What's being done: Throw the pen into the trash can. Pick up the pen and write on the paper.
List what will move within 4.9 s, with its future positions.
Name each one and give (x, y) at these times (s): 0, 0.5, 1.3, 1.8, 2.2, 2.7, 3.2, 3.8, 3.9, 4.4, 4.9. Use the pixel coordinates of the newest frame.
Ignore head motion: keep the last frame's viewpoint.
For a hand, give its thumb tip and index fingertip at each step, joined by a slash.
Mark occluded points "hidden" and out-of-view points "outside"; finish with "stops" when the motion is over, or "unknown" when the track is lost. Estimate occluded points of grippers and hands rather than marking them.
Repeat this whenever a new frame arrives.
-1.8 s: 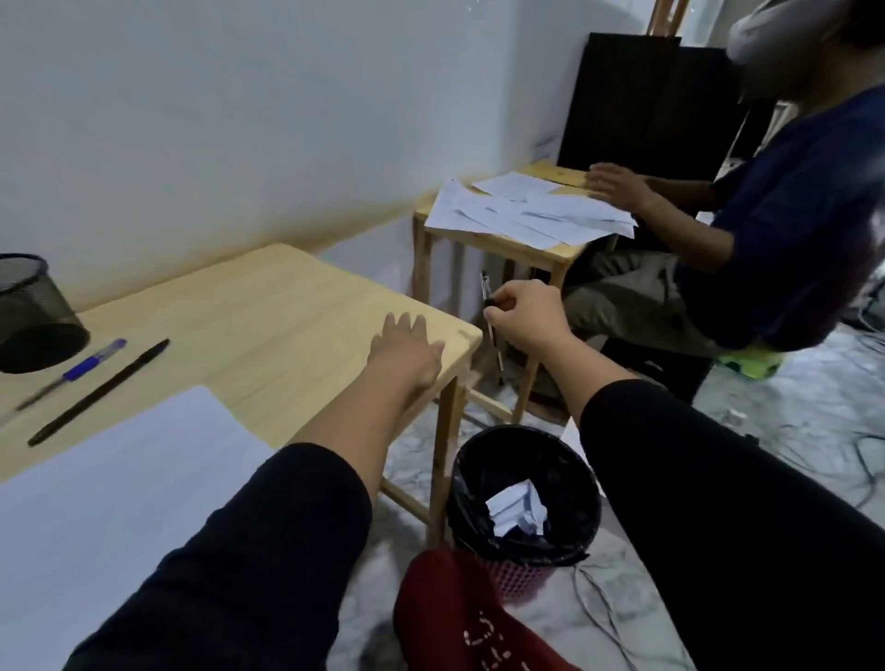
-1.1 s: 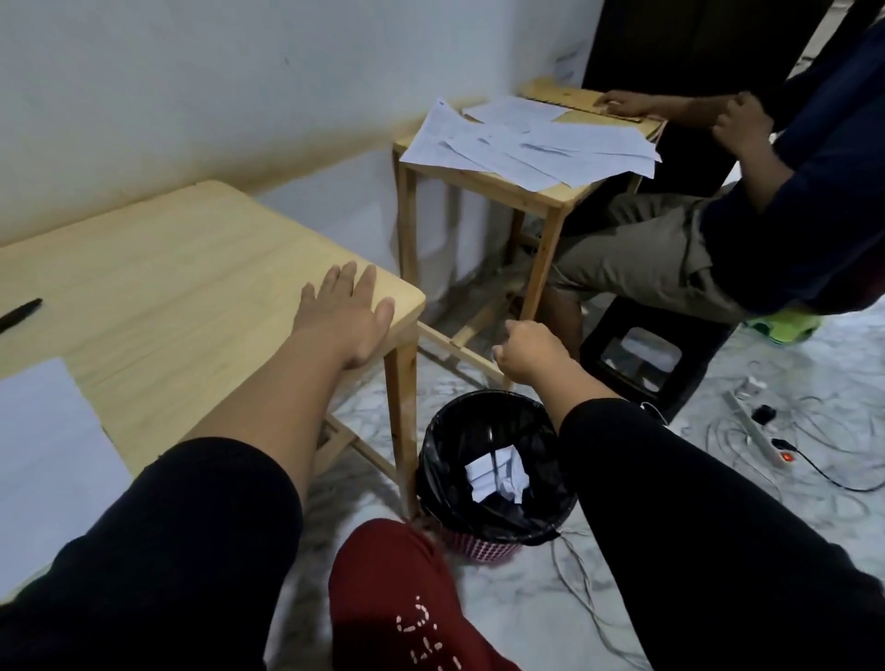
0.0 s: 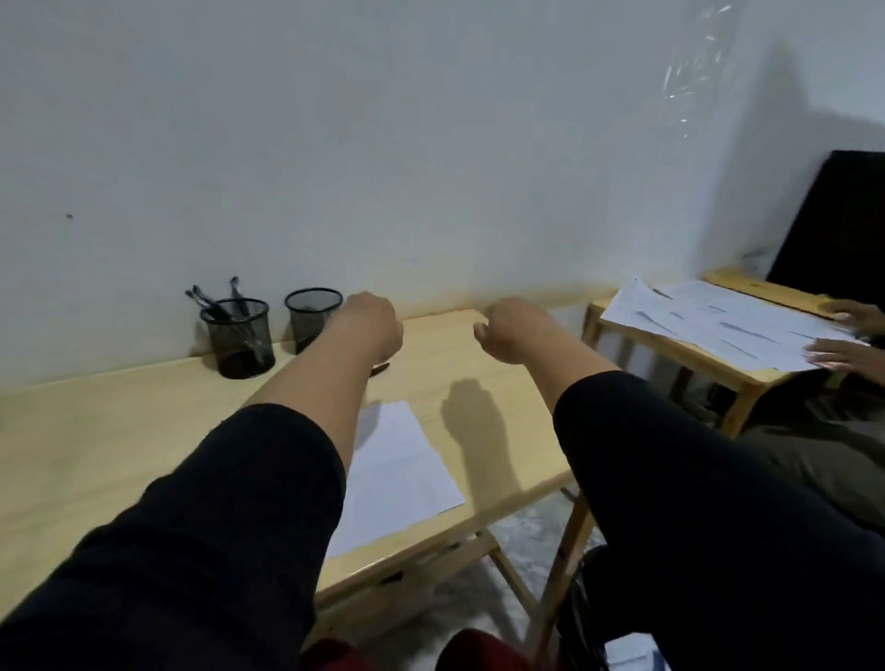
solid black pen: (378, 369) (378, 369) (341, 315) (367, 326) (328, 372) (306, 381) (306, 385) (308, 382) (309, 381) (308, 382) (321, 367)
black pen cap: hidden hidden (314, 346) (164, 403) (218, 449) hidden hidden (205, 448) stops
left hand: (393, 317)/(374, 314) (326, 385)/(325, 369) (307, 352)/(310, 344) (151, 400)/(168, 389) (208, 445)/(220, 438) (248, 459)/(239, 443) (249, 459)/(239, 446) (245, 460)/(240, 451) (246, 462)/(240, 458) (246, 462)/(240, 450) (198, 440)/(207, 435)
right hand: (482, 320)/(494, 326) (372, 373)/(352, 362) (325, 326)/(333, 326) (339, 326)/(333, 330) (287, 384)/(291, 395) (278, 409)/(277, 421) (284, 417)/(280, 429) (285, 415)/(282, 427) (284, 412)/(283, 424) (284, 411)/(283, 424) (290, 380)/(280, 389)

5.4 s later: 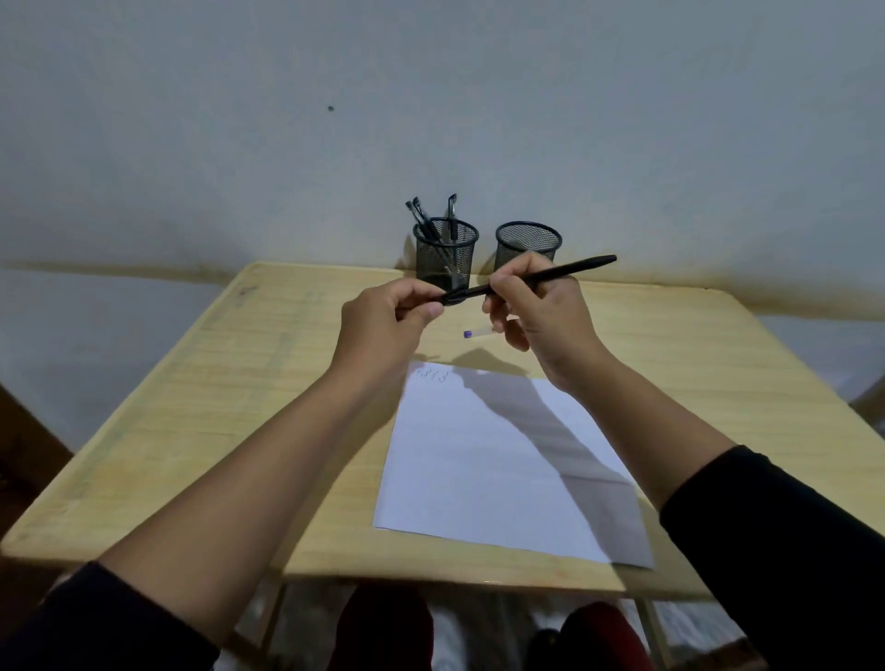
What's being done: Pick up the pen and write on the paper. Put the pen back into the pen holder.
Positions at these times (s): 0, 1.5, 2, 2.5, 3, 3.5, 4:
solid black pen: (530, 278) (585, 187) (549, 229) (534, 254) stops
clear pen with blue grip: (484, 332) (484, 332) (484, 332) (484, 332) (525, 313) (542, 294) (498, 284)
black pen cap: (448, 296) (615, 138) (567, 199) (556, 239) stops
blue translucent pen cap: (552, 318) (552, 318) (552, 318) (552, 318) (557, 296) (528, 225) (430, 284)
left hand: (438, 301)/(445, 292) (536, 209)/(521, 192) (525, 249)/(508, 226) (515, 290)/(508, 258) (506, 319)/(507, 313) (509, 233)/(500, 224) (430, 265)/(436, 271)
right hand: (492, 279)/(501, 285) (595, 162)/(596, 152) (552, 212)/(558, 212) (577, 273)/(580, 275) (547, 298)/(557, 311) (539, 261)/(532, 264) (481, 289)/(473, 273)

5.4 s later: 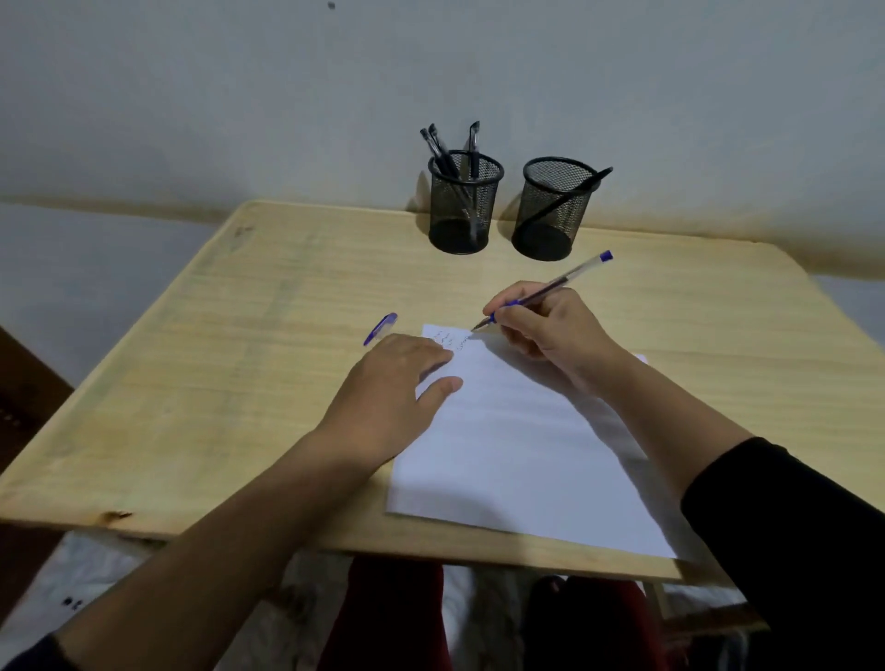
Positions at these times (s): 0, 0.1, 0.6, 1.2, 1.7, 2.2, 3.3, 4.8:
clear pen with blue grip: (543, 289) (532, 296) (532, 301) (535, 300) (537, 298) (553, 290) (601, 256) (723, 77)
blue translucent pen cap: (380, 328) (380, 328) (380, 328) (380, 328) (380, 328) hidden (500, 237) (790, 13)
left hand: (454, 376)/(448, 347) (456, 375)/(449, 345) (455, 382)/(445, 354) (452, 379)/(446, 348) (452, 378)/(446, 347) (427, 325)/(420, 299) (487, 238)/(492, 234) (617, 119)/(602, 100)
right hand: (498, 312)/(487, 319) (491, 319)/(482, 332) (493, 328)/(482, 342) (496, 322)/(486, 336) (498, 319)/(488, 334) (504, 305)/(500, 317) (557, 250)/(556, 253) (743, 51)/outside

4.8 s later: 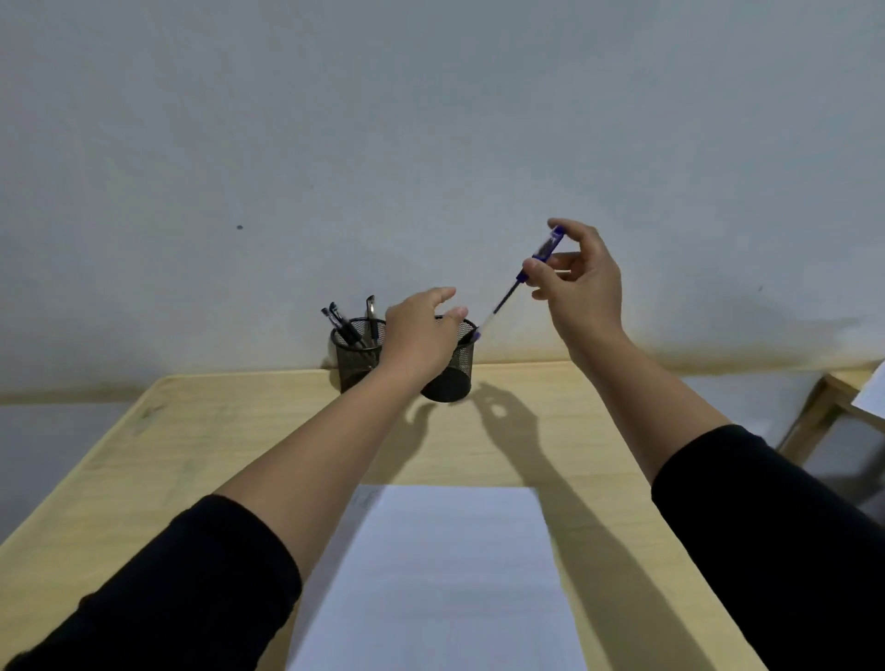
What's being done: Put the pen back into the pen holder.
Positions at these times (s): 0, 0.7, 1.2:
clear pen with blue grip: (516, 285) (472, 331) (470, 334)
blue translucent pen cap: (550, 242) (493, 307) (482, 309)
left hand: (463, 305)/(453, 288) (440, 349)/(438, 330) (445, 352)/(434, 329)
right hand: (532, 261)/(548, 222) (487, 309)/(487, 304) (498, 335)/(501, 323)

